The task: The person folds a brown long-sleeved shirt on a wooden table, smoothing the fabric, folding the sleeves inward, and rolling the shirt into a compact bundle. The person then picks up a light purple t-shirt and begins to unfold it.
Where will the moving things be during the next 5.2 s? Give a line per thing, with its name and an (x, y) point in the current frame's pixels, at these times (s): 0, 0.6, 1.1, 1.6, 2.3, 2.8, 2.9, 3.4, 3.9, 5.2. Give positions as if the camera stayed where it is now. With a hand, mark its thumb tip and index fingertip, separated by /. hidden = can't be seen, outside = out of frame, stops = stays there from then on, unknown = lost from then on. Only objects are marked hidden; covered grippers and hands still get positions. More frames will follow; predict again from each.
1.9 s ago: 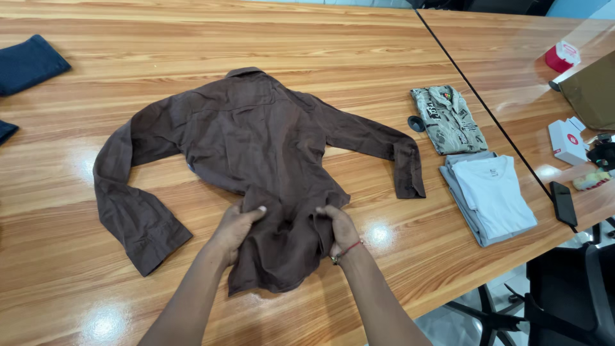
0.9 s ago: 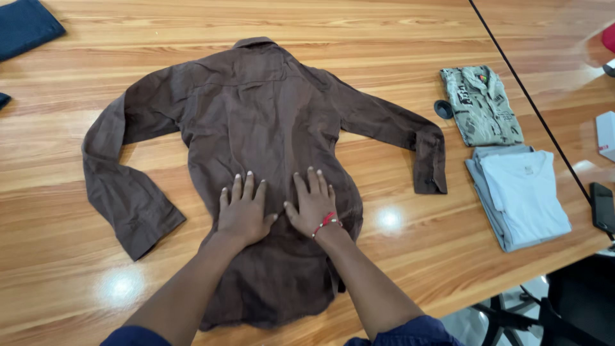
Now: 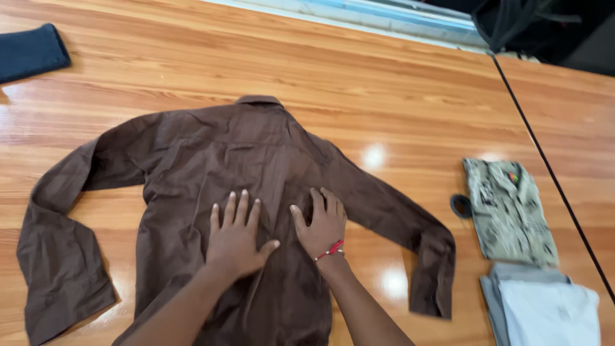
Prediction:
brown long-sleeved shirt: (245, 235) (258, 219) (271, 211) (265, 207) (268, 209) (265, 233) (265, 235) (263, 247) (265, 232) (268, 248)
left hand: (275, 243)/(256, 196) (265, 189)/(246, 158) (267, 178)/(253, 145) (261, 174)/(243, 158) (276, 254)/(258, 223) (276, 274)/(249, 244) (272, 294)/(253, 266) outside/(262, 305) (279, 343)/(262, 299) (192, 325)/(145, 320)
right hand: (295, 209)/(313, 190) (315, 188)/(340, 158) (330, 174)/(350, 148) (294, 196)/(310, 176) (285, 256)/(308, 224) (290, 272)/(313, 240) (294, 288)/(312, 259) (330, 334)/(351, 311) outside outside/(241, 317)

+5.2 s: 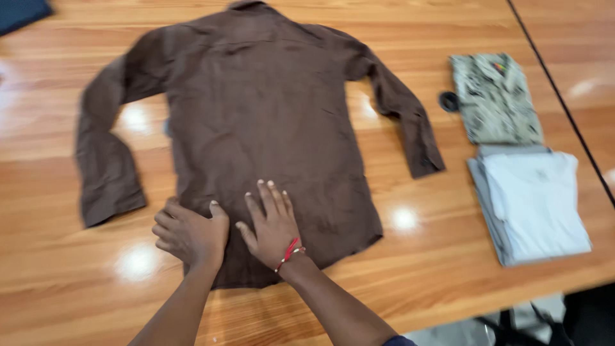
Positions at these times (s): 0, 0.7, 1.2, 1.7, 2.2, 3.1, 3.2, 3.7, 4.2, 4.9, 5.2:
brown long-sleeved shirt: (264, 136) (261, 137) (265, 144) (268, 145) (273, 138) (261, 125) (257, 121) (240, 115) (257, 118) (251, 112) (252, 112)
left hand: (212, 207)/(173, 203) (182, 226)/(173, 238) (220, 213)/(212, 187) (209, 206)/(198, 185) (156, 174)/(112, 158) (70, 169)/(83, 156) (62, 165)/(83, 157) (2, 172)/outside (133, 142)/(108, 129) (130, 105)/(103, 91) (117, 102)/(99, 87)
right hand: (240, 224)/(250, 195) (229, 234)/(235, 198) (230, 222)/(232, 187) (232, 210)/(242, 189) (178, 157)/(183, 141) (93, 131)/(105, 136) (87, 135)/(97, 134) (97, 136)/(110, 163) (157, 90)/(170, 85) (138, 93)/(155, 69) (137, 98)/(153, 64)

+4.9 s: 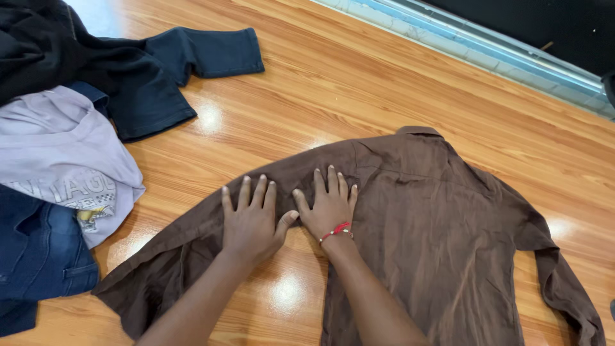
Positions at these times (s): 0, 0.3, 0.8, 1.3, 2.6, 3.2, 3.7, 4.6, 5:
brown long-sleeved shirt: (415, 269) (416, 270) (417, 271) (418, 285) (421, 289) (425, 278) (434, 288) (452, 288) (436, 288)
left hand: (293, 212)/(270, 183) (282, 204)/(266, 176) (249, 230)/(226, 198) (197, 231)/(189, 217) (464, 294)/(459, 265) (501, 304)/(486, 263) (497, 301)/(481, 274) (554, 295)/(534, 286) (554, 318)/(543, 285)
right hand: (297, 193)/(319, 171) (294, 198)/(321, 167) (291, 199)/(312, 165) (253, 223)/(263, 181) (478, 279)/(493, 258) (537, 302)/(543, 275) (526, 330)/(528, 307) (589, 316)/(605, 310) (539, 313)/(557, 292)

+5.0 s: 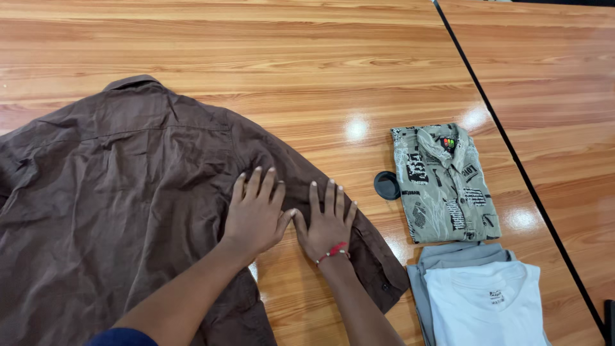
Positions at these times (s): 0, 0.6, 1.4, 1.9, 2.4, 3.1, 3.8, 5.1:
brown long-sleeved shirt: (115, 240) (126, 236) (131, 239) (142, 238) (140, 232) (145, 254) (141, 272) (140, 236)
left hand: (291, 211)/(279, 182) (306, 222)/(290, 188) (271, 211)/(242, 177) (294, 203)/(270, 173) (286, 214)/(268, 177) (271, 197)/(266, 191) (194, 240)/(199, 249) (205, 167)/(196, 171)
right hand: (295, 210)/(315, 182) (331, 213)/(357, 195) (366, 201)/(378, 204) (359, 195)/(378, 194) (337, 205)/(358, 185) (361, 203)/(379, 197) (175, 298)/(182, 277) (237, 189)/(254, 178)

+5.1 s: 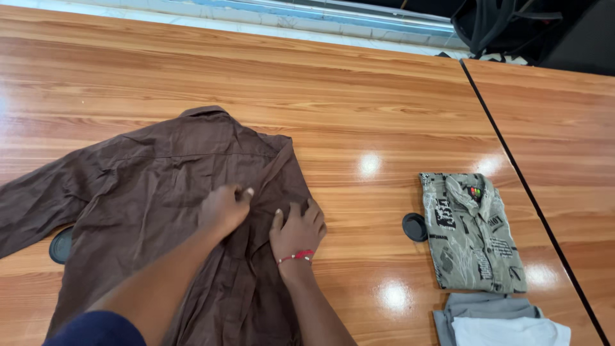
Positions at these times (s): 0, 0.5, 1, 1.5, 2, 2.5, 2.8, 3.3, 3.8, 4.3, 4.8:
brown long-sleeved shirt: (187, 250) (184, 258) (176, 278) (173, 295) (172, 299) (175, 290) (175, 285) (172, 295) (173, 297) (169, 278) (175, 264)
left hand: (251, 191)/(241, 195) (243, 205)/(227, 211) (217, 248)/(206, 244) (187, 271)/(180, 272) (175, 292)/(183, 275) (180, 310)/(180, 283) (166, 309)/(160, 294) (148, 334)/(148, 312) outside/(149, 325) (178, 297)/(187, 269) (254, 240)/(253, 208)
right hand: (278, 214)/(293, 206) (241, 247)/(252, 223) (236, 271)/(258, 246) (223, 295)/(255, 276) (231, 301)/(265, 282) (203, 315)/(252, 295) (194, 329)/(244, 313) outside/(222, 335) outside (182, 311)/(195, 278) (264, 209)/(277, 186)

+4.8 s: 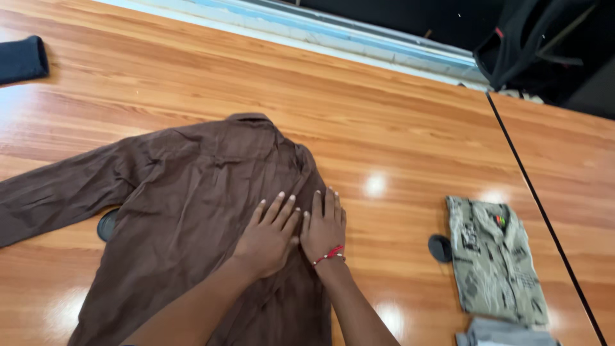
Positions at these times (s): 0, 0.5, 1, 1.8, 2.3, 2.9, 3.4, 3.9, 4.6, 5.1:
brown long-sleeved shirt: (221, 255) (220, 249) (219, 246) (227, 235) (226, 237) (225, 251) (225, 251) (223, 253) (184, 276) (193, 271)
left hand: (294, 240)/(296, 210) (293, 202)/(283, 185) (316, 163)/(312, 162) (322, 186)/(329, 171) (323, 186)/(325, 156) (291, 189)/(275, 154) (102, 189)/(66, 161) outside outside outside
right hand: (304, 212)/(318, 191) (309, 212)/(314, 198) (321, 210)/(334, 201) (321, 199)/(328, 180) (297, 221)/(332, 202) (297, 222)/(331, 202) (281, 217)/(310, 191) outside outside outside

